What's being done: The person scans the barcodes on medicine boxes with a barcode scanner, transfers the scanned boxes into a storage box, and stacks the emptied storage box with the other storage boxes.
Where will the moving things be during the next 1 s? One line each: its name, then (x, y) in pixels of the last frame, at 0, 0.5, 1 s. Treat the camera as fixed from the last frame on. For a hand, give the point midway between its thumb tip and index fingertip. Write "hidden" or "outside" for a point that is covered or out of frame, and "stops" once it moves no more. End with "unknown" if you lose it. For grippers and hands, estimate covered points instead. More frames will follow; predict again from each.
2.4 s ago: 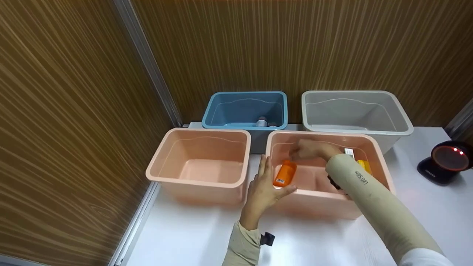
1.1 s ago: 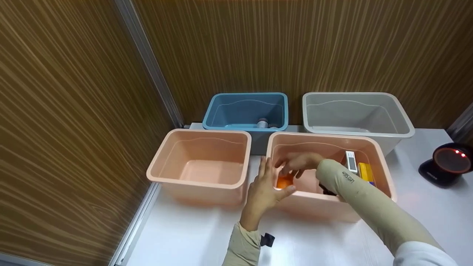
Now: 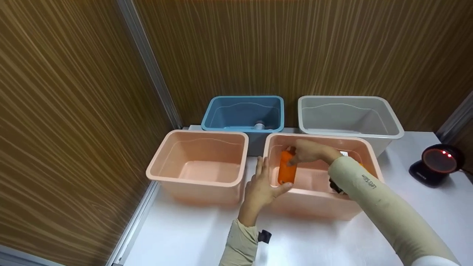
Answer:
orange pill bottle: (287, 166) (307, 152) (337, 138)
right hand: (288, 159) (308, 140) (340, 124)

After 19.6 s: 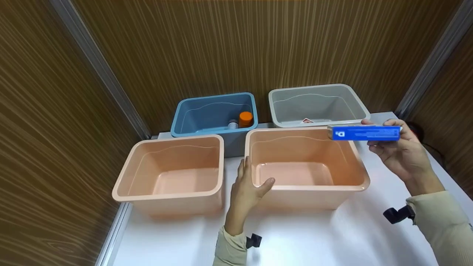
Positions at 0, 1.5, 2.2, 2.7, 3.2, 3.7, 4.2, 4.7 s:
blue, yellow and white vitamin D box: (365, 133) (400, 159) (401, 163) (397, 172) (407, 158) (393, 133) (379, 106) (330, 109)
right hand: (389, 130) (421, 153) (421, 158) (417, 164) (429, 153) unknown

